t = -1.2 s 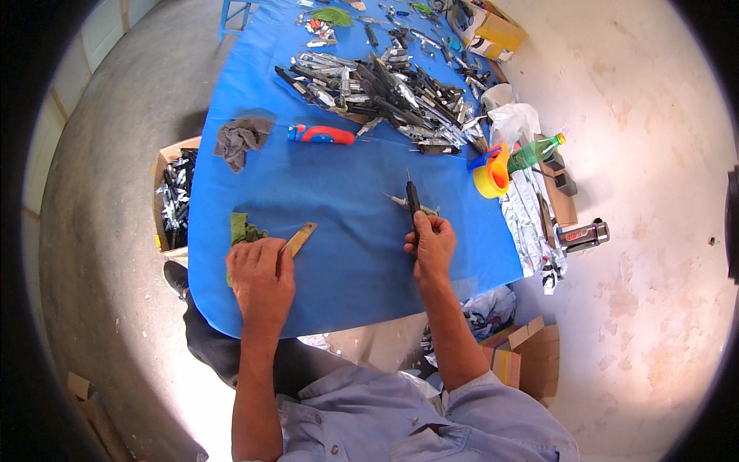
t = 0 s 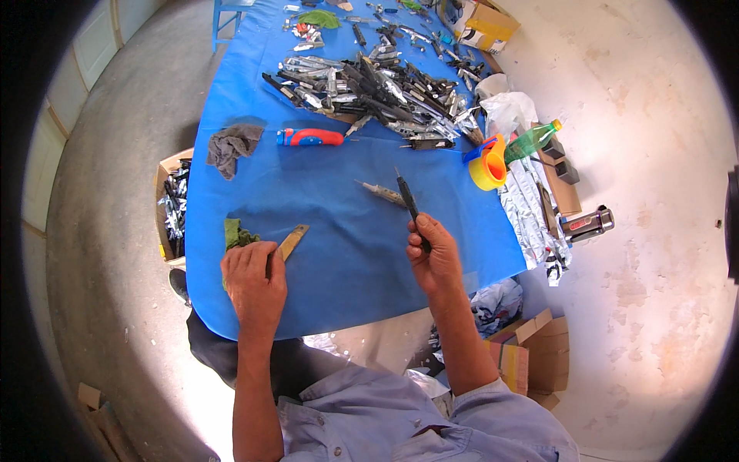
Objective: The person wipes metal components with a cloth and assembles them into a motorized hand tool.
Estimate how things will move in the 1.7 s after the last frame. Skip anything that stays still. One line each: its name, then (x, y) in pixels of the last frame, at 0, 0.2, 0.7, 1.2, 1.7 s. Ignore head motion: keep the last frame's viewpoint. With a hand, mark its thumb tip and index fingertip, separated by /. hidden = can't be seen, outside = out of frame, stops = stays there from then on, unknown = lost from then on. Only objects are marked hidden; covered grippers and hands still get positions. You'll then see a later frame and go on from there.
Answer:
black slim tool with metal pin tip: (410, 204) (402, 204) (399, 202) (394, 199) (417, 193)
right hand: (426, 215)/(418, 218) (414, 219)/(406, 219) (402, 215)/(401, 208) (392, 215)/(394, 210) (420, 210)/(417, 204)

